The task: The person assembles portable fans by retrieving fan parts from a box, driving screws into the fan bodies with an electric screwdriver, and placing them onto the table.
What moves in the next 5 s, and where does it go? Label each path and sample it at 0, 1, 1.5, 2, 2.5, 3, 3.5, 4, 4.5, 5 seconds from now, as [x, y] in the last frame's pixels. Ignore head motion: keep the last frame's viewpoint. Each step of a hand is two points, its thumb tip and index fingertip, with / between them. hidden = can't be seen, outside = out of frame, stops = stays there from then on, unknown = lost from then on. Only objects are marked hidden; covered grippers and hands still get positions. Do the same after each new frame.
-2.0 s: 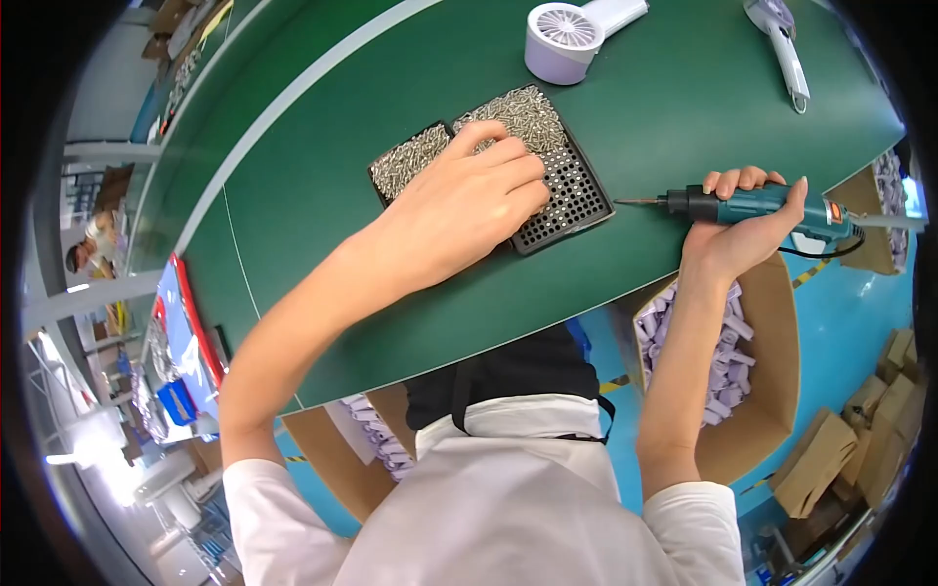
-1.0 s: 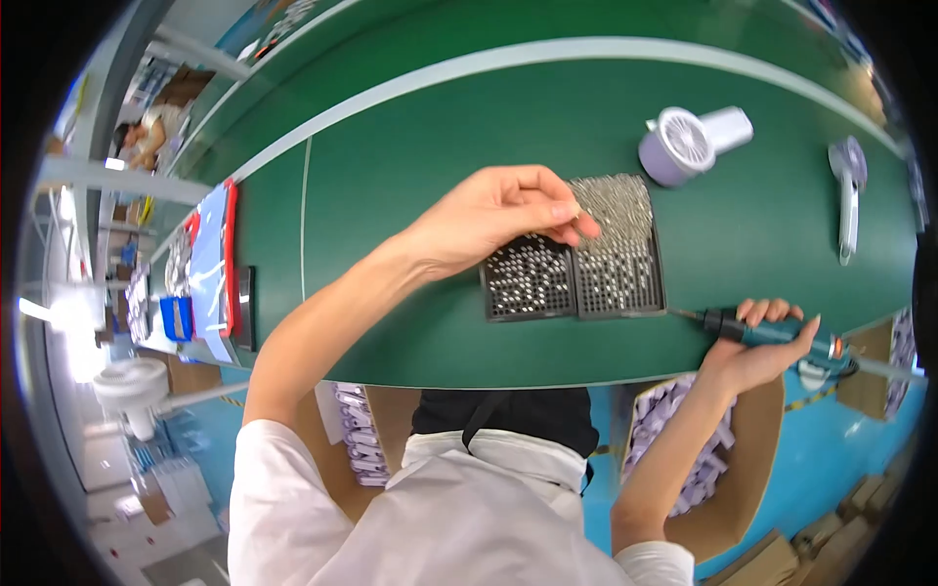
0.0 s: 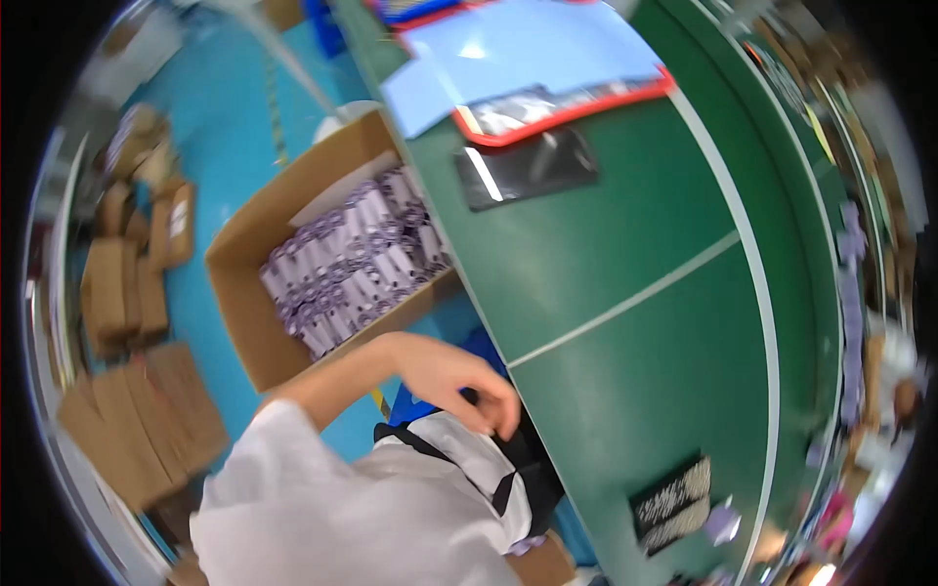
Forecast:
teal electric screwdriver: [655, 581] outside outside outside outside outside outside outside outside outside
black tray of screws: [668, 494] [668, 494] [676, 490] [673, 489] [675, 512] stops
left hand: [486, 434]/[500, 434] [583, 495]/[647, 458] [616, 493]/[705, 444] [612, 493]/[696, 455] [718, 501]/[769, 485] unknown
right hand: outside/[755, 572] outside outside outside outside/[725, 585] outside outside outside outside/[721, 585] outside

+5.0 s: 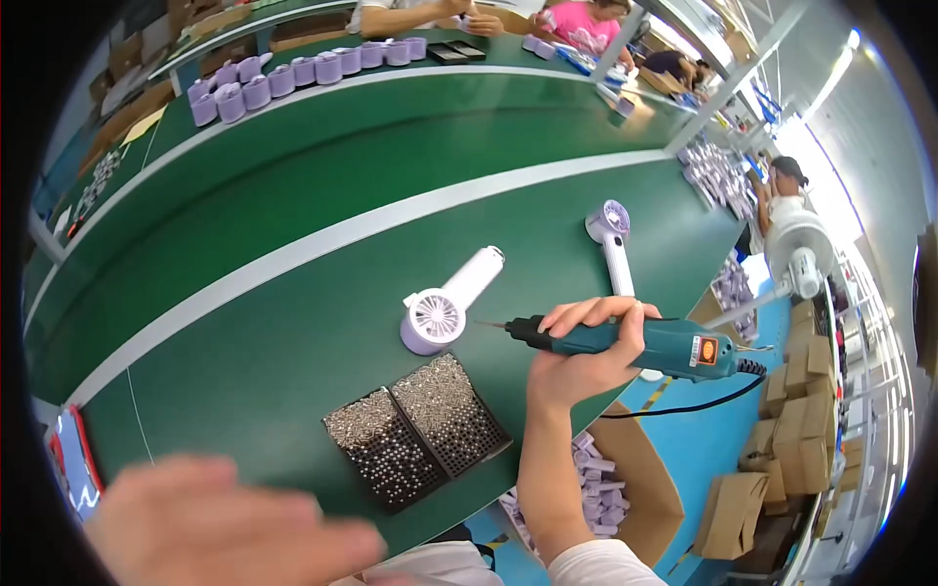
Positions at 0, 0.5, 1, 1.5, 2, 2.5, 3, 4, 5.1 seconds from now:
teal electric screwdriver: [633, 341] [645, 334] [501, 447] [416, 464] [393, 461] [449, 467] [386, 492] [455, 473] [420, 531]
purple and white handheld fan: [447, 305] [458, 293] [244, 443] [269, 494] [274, 493] [298, 497] [295, 497] [229, 510] [331, 489]
left hand: [436, 482]/[423, 366] [462, 331]/[432, 283] [251, 487]/[213, 422] [282, 553]/[238, 470] [287, 548]/[242, 476] [311, 550]/[271, 481] [306, 541]/[268, 475] [239, 553]/[191, 481] [329, 529]/[296, 483]
right hand: [645, 309]/[620, 306] [678, 320]/[664, 287] [490, 416]/[493, 377] [390, 435]/[409, 404] [361, 432]/[391, 406] [437, 437]/[443, 402] [372, 487]/[390, 432] [440, 449]/[446, 415] [440, 565]/[403, 504]

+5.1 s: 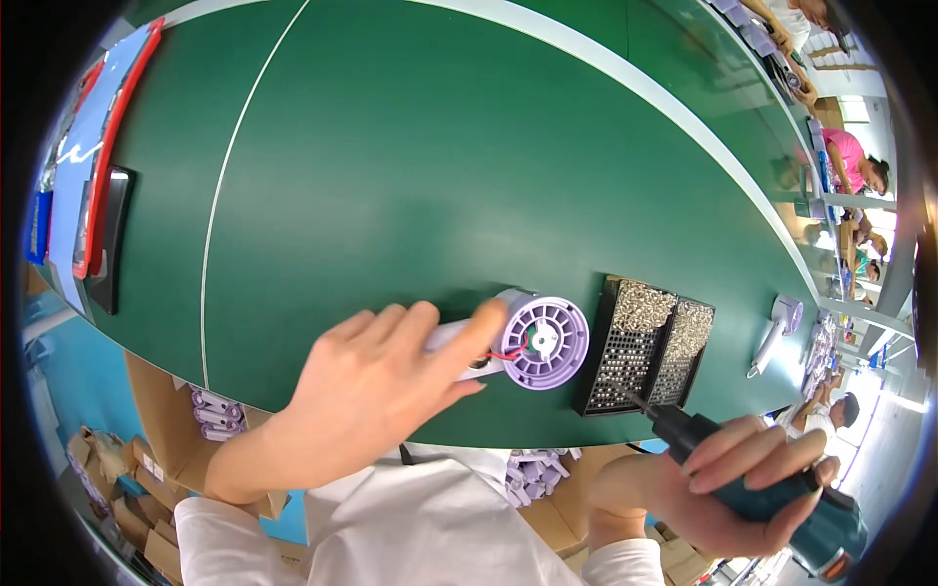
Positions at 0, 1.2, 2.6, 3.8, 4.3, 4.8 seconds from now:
teal electric screwdriver: [762, 488] [683, 535] [763, 480] [750, 474] [745, 482] [746, 467]
purple and white handheld fan: [510, 341] [519, 349] [549, 375] stops
left hand: [453, 384]/[487, 310] [463, 380]/[529, 331] [495, 399]/[554, 350] [496, 400]/[556, 346] [501, 396]/[557, 343] [498, 403]/[564, 349]
right hand: [803, 521]/[821, 465] [632, 542]/[699, 480] [803, 492]/[816, 448] [788, 494]/[805, 425] [782, 500]/[799, 426] [784, 453]/[786, 389]

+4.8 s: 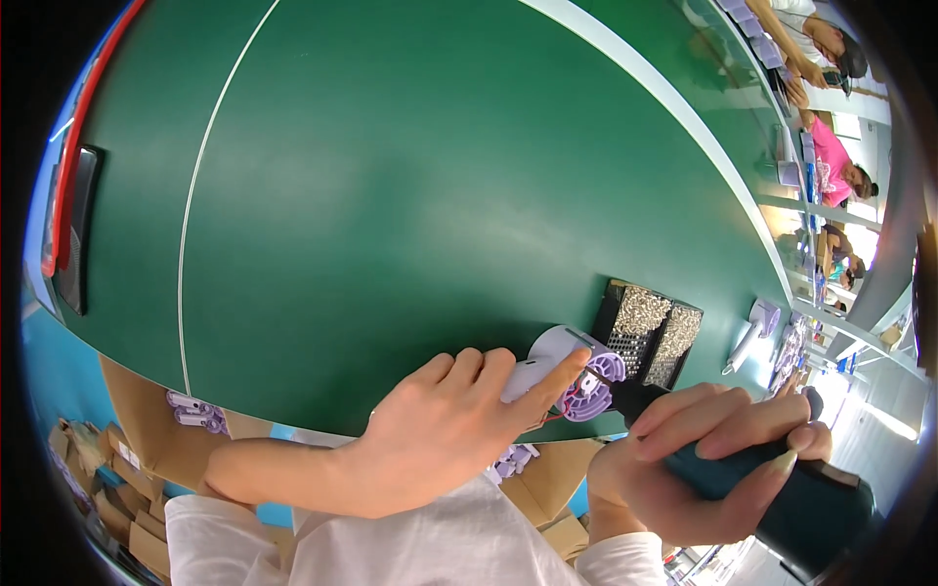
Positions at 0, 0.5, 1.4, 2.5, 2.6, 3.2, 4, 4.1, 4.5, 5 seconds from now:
teal electric screwdriver: [755, 483] [733, 487] [755, 452] [745, 487] [746, 489] [757, 487] [770, 441] [776, 430] [753, 405] [751, 403]
purple and white handheld fan: [557, 375] [552, 374] [525, 345] [536, 377] [535, 377] [545, 377] [499, 198] outside hidden hidden
left hand: [502, 401]/[575, 352] [480, 415]/[557, 366] [460, 390]/[530, 357] [461, 404]/[546, 389] [460, 406]/[548, 389] [461, 407]/[557, 386] [418, 250]/[481, 169] [382, 139]/[418, 43] [199, 22]/outside unknown
right hand: [785, 475]/[792, 422] [728, 485]/[750, 437] [766, 428]/[769, 416] [775, 498]/[784, 467] [773, 511]/[786, 475] [743, 474]/[749, 439] [798, 448]/[795, 431] [799, 422]/[797, 409] [792, 405]/[774, 389] [768, 373]/[758, 370]

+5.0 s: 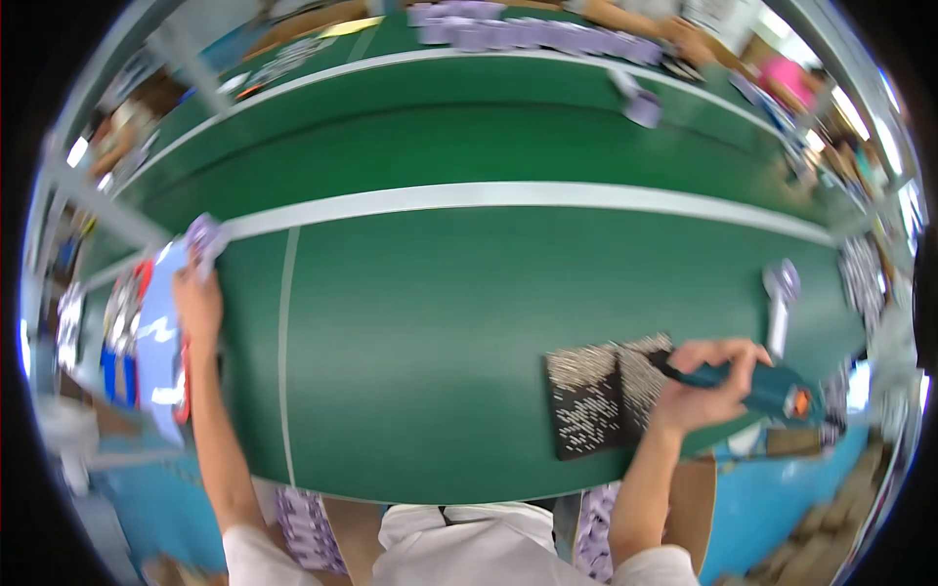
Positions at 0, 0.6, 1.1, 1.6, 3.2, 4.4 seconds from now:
teal electric screwdriver: [747, 387] [791, 440] [773, 403] [772, 393] [689, 427] [559, 486]
purple and white handheld fan: [204, 246] [216, 305] stops
purple and white handheld fan: [780, 300] [780, 300] [780, 303] [751, 249] [450, 334] [469, 335]
left hand: [206, 272]/[190, 244] [487, 233]/[486, 211] [792, 318]/[762, 289] [753, 263]/[728, 238] [439, 305]/[487, 305] [462, 324]/[513, 325]
right hand: [750, 348]/[738, 352] [795, 381]/[801, 388] [772, 352]/[780, 361] [764, 346]/[768, 353] [676, 390]/[687, 371] [570, 482]/[568, 441]

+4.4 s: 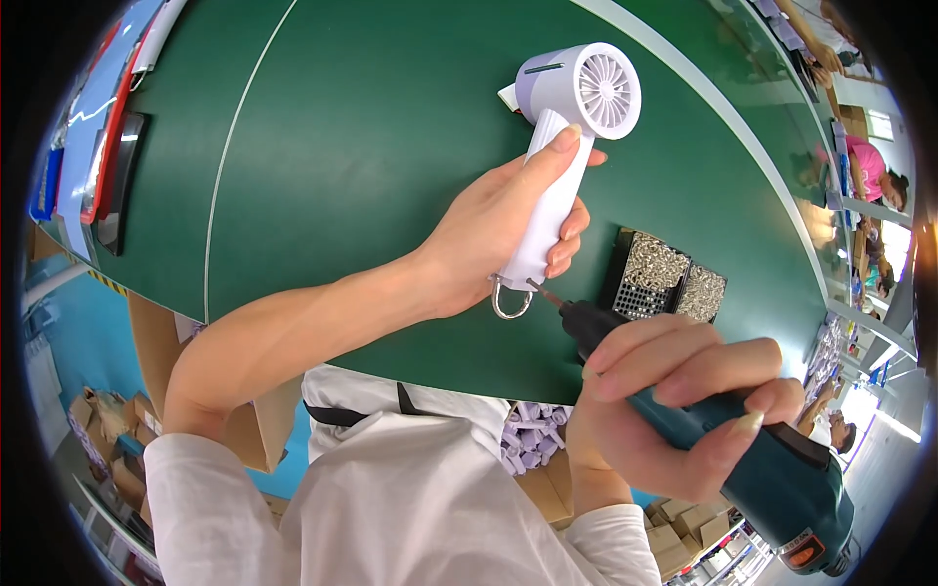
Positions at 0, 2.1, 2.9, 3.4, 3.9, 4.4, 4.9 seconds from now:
teal electric screwdriver: [725, 447] [794, 366] [792, 412] [793, 443] [743, 444] [713, 461] [757, 464]
purple and white handheld fan: [560, 154] [592, 188] [592, 188] [572, 246] [551, 294] [560, 293] [548, 289]
right hand: [745, 446]/[763, 388] [788, 362]/[801, 336] [828, 417]/[842, 378] [842, 468]/[861, 401] [802, 488]/[820, 403] [707, 474]/[736, 421] [785, 517]/[821, 447]

